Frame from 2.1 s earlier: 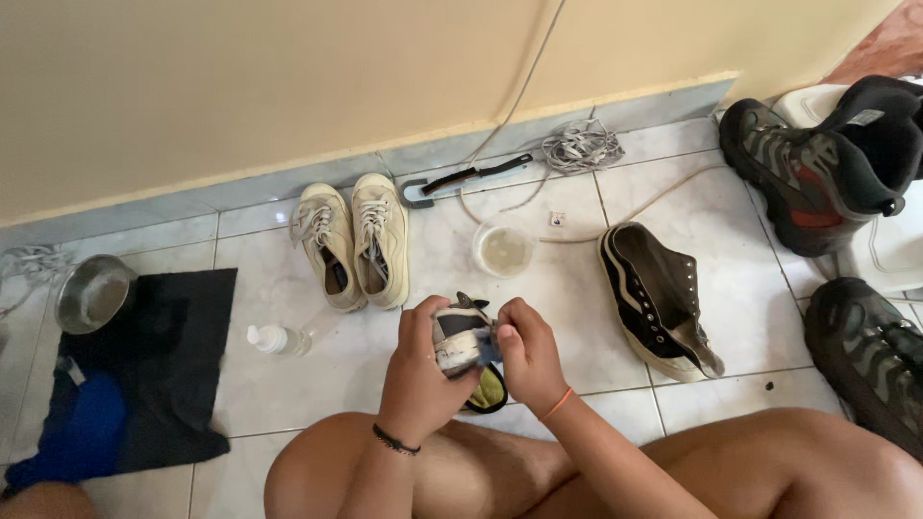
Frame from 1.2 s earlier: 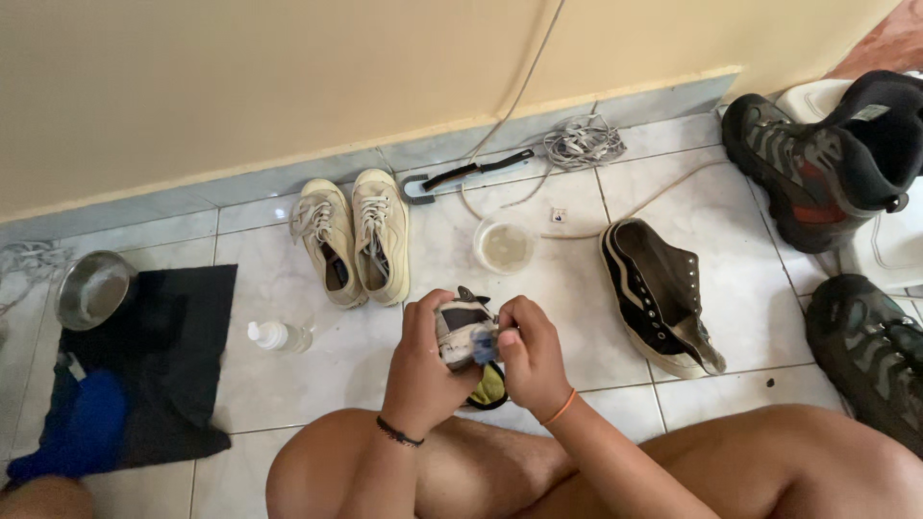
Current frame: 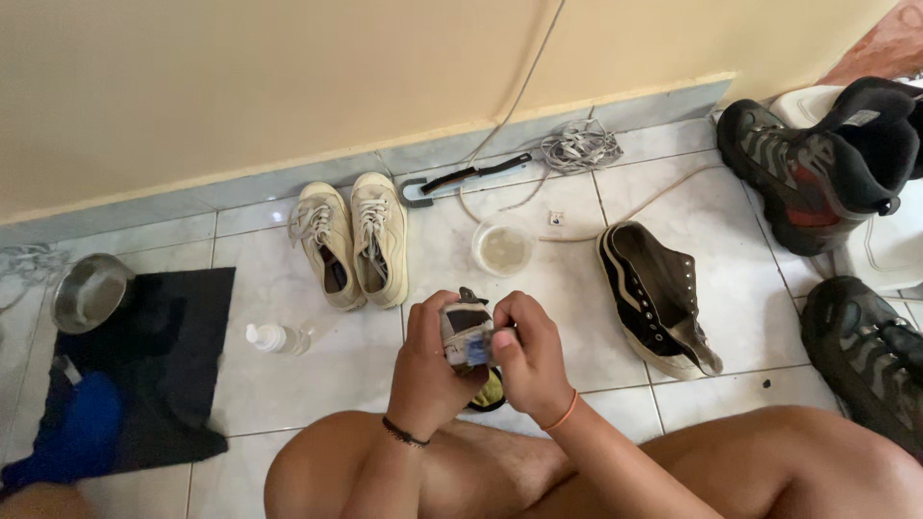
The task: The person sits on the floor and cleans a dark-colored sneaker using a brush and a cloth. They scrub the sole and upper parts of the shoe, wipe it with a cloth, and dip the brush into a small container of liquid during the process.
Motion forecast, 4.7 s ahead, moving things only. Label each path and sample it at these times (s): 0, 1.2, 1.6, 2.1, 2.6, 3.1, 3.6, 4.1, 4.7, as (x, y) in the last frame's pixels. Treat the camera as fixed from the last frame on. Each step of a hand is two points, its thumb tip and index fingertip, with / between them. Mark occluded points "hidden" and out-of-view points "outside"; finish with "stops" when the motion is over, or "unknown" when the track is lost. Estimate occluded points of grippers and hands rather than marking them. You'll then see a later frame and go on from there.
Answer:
dark sneaker with cream stripe and sole: (466, 330) (466, 332) (466, 330) (466, 331) (463, 327) (464, 326) (496, 320) (507, 327) (510, 311)
wooden brush with blue bristles: (480, 349) (501, 336) (495, 336) (503, 337) (498, 333) (512, 322) (528, 322) (543, 327) hidden
left hand: (482, 369)/(456, 304) (481, 369)/(455, 303) (481, 366)/(454, 302) (480, 371)/(458, 304) (482, 364)/(453, 302) (483, 363)/(438, 290) (532, 345)/(491, 288) (550, 352)/(510, 296) (545, 359)/(519, 310)
right hand: (502, 336)/(503, 345) (513, 319)/(520, 340) (508, 325)/(512, 338) (518, 321)/(520, 338) (516, 323)/(518, 335) (524, 301)/(523, 310) (532, 320)/(550, 306) (561, 306)/(570, 316) (499, 366)/(523, 380)

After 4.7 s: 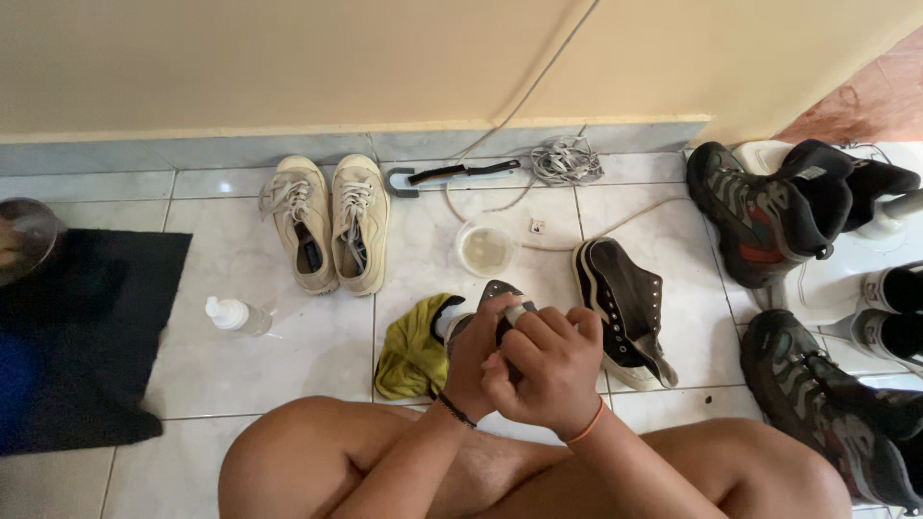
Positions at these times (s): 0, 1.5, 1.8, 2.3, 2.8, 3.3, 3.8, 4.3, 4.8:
dark sneaker with cream stripe and sole: (500, 308) (509, 333) (508, 320) (508, 317) (510, 329) (510, 319) stops
wooden brush with blue bristles: hidden (539, 343) (539, 342) (538, 341) (537, 339) (550, 327) (552, 323) (545, 330) (553, 325)
left hand: (531, 358)/(509, 308) (549, 368)/(522, 307) (533, 364)/(509, 307) (539, 368)/(520, 311) (545, 366)/(518, 303) (549, 355)/(497, 292) (545, 355)/(497, 289) (547, 361)/(499, 302) (549, 363)/(503, 302)
right hand: (495, 359)/(516, 374) (562, 320)/(577, 339) (502, 367)/(524, 383) (513, 352)/(533, 368) (560, 315)/(574, 336) (569, 303)/(581, 327) (563, 311)/(583, 328) (574, 311)/(586, 329) (581, 307)/(594, 325)

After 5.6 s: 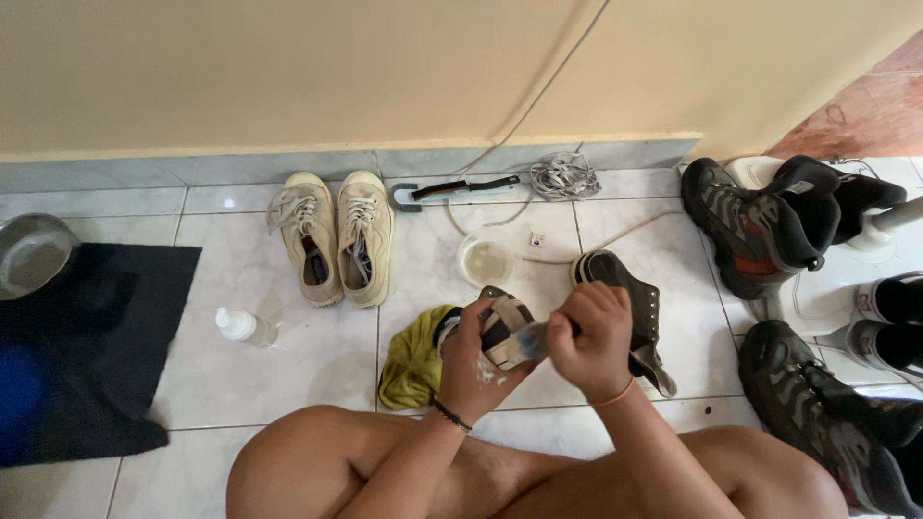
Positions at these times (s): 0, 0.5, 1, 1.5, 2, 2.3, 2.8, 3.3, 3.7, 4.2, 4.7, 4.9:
wooden brush with blue bristles: (537, 339) (551, 323) (560, 314) (538, 333) (526, 334) (543, 322) (542, 337) (550, 324) (551, 321) (547, 323) (558, 319) (550, 317)
right hand: (555, 317)/(567, 338) (569, 304)/(582, 321) (574, 296)/(586, 316) (557, 309)/(570, 337) (529, 318)/(545, 342) (565, 299)/(570, 328) (546, 315)/(553, 341) (568, 298)/(570, 327) (570, 299)/(555, 319) (553, 309)/(569, 326) (576, 303)/(588, 324) (574, 295)/(583, 319)

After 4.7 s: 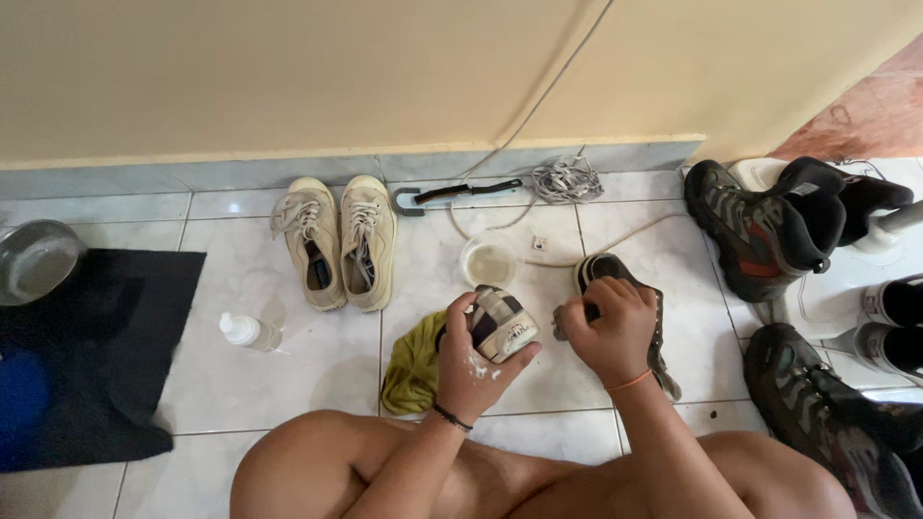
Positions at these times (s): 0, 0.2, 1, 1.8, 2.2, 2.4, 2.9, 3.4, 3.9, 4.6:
dark sneaker with cream stripe and sole: (500, 323) (508, 332) (519, 328) (523, 339) (521, 330) (519, 327) (513, 333) (491, 311) (480, 301) (486, 304)
wooden brush with blue bristles: (561, 321) (552, 319) hidden (544, 343) (581, 312) (555, 331) (581, 326) (532, 363) (524, 386) (524, 386)
yellow-green cloth with black trim: (414, 363) (414, 363) (414, 363) (414, 363) (414, 363) (414, 363) (414, 363) (414, 363) (403, 373) (460, 381)
left hand: (538, 354)/(479, 300) (534, 375)/(496, 308) (541, 366)/(517, 309) (561, 380)/(527, 316) (551, 375)/(511, 309) (546, 369)/(507, 305) (550, 378)/(508, 312) (523, 346)/(472, 286) (508, 332)/(465, 271) (500, 334)/(467, 275)
right hand: (579, 306)/(591, 327) (577, 298)/(586, 321) (528, 360)/(548, 376) (568, 328)/(586, 347) (589, 306)/(602, 325) (562, 322)/(571, 345) (582, 303)/(577, 332) (523, 333)/(531, 355) (448, 406)/(467, 390) (511, 377)/(498, 359)

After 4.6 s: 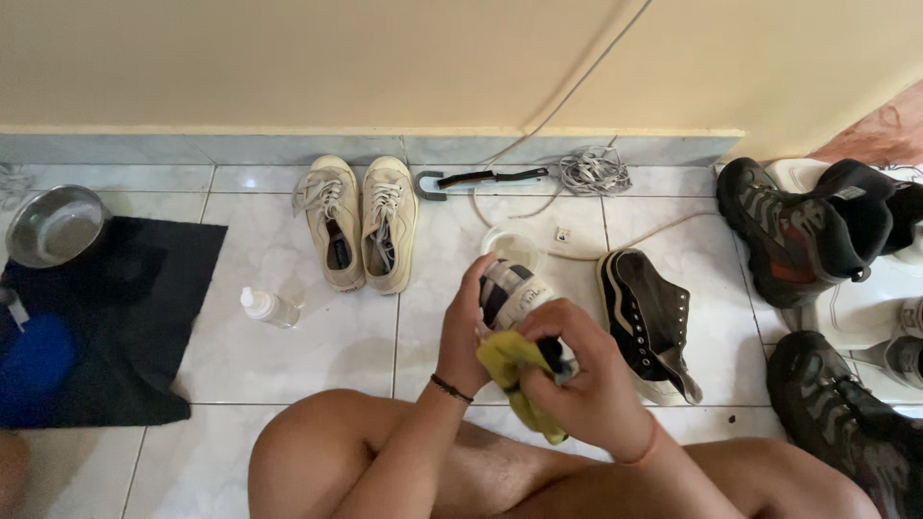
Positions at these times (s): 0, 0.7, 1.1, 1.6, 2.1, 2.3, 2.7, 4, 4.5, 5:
dark sneaker with cream stripe and sole: (513, 294) (521, 303) (521, 296) (526, 317) (506, 309) (495, 314) (488, 312) (499, 290) (466, 289) (391, 279)
yellow-green cloth with black trim: (525, 378) (578, 385) (535, 332) (567, 331) (572, 328) (557, 322) (538, 352) (535, 340) (574, 327) (600, 306)
left hand: (527, 326)/(495, 264) (547, 344)/(501, 269) (542, 342)/(511, 278) (554, 350)/(518, 282) (538, 348)/(492, 278) (514, 352)/(487, 288) (502, 353)/(468, 286) (478, 345)/(465, 289) (456, 354)/(411, 271) (400, 334)/(332, 259)
right hand: (539, 370)/(528, 351) (589, 364)/(555, 339) (529, 344)/(519, 316) (561, 289)/(567, 283) (565, 287)/(565, 286) (516, 325)/(526, 317) (523, 312)/(541, 328) (477, 365)/(477, 358) (573, 272)/(592, 296) (641, 255)/(637, 268)

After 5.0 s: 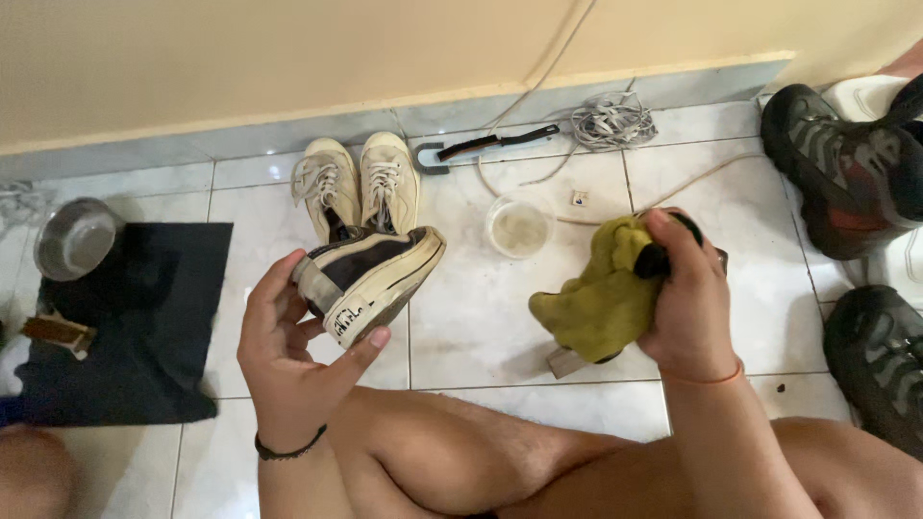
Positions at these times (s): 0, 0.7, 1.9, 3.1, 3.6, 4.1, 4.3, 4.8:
dark sneaker with cream stripe and sole: (368, 280) (371, 277) (391, 281) (385, 284) (392, 284) (402, 286) (398, 280) (408, 278)
yellow-green cloth with black trim: (609, 291) (463, 340) (463, 340) (568, 273) (579, 275) (460, 216) (452, 194) (489, 290)
small clear plastic tub: (518, 226) (518, 226) (526, 190) (526, 199) stops
left hand: (383, 339)/(300, 264) (399, 335)/(317, 258) (412, 339)/(330, 270) (408, 345)/(323, 266) (418, 344)/(334, 268) (422, 347)/(340, 275) (411, 338)/(330, 269) (424, 339)/(359, 261)
right hand: (657, 226)/(654, 242) (498, 279)/(538, 207) (508, 225)/(551, 168) (610, 292)/(602, 290) (612, 297)/(613, 286) (470, 243)/(469, 214) (461, 213)/(463, 183) (496, 376)/(505, 305)

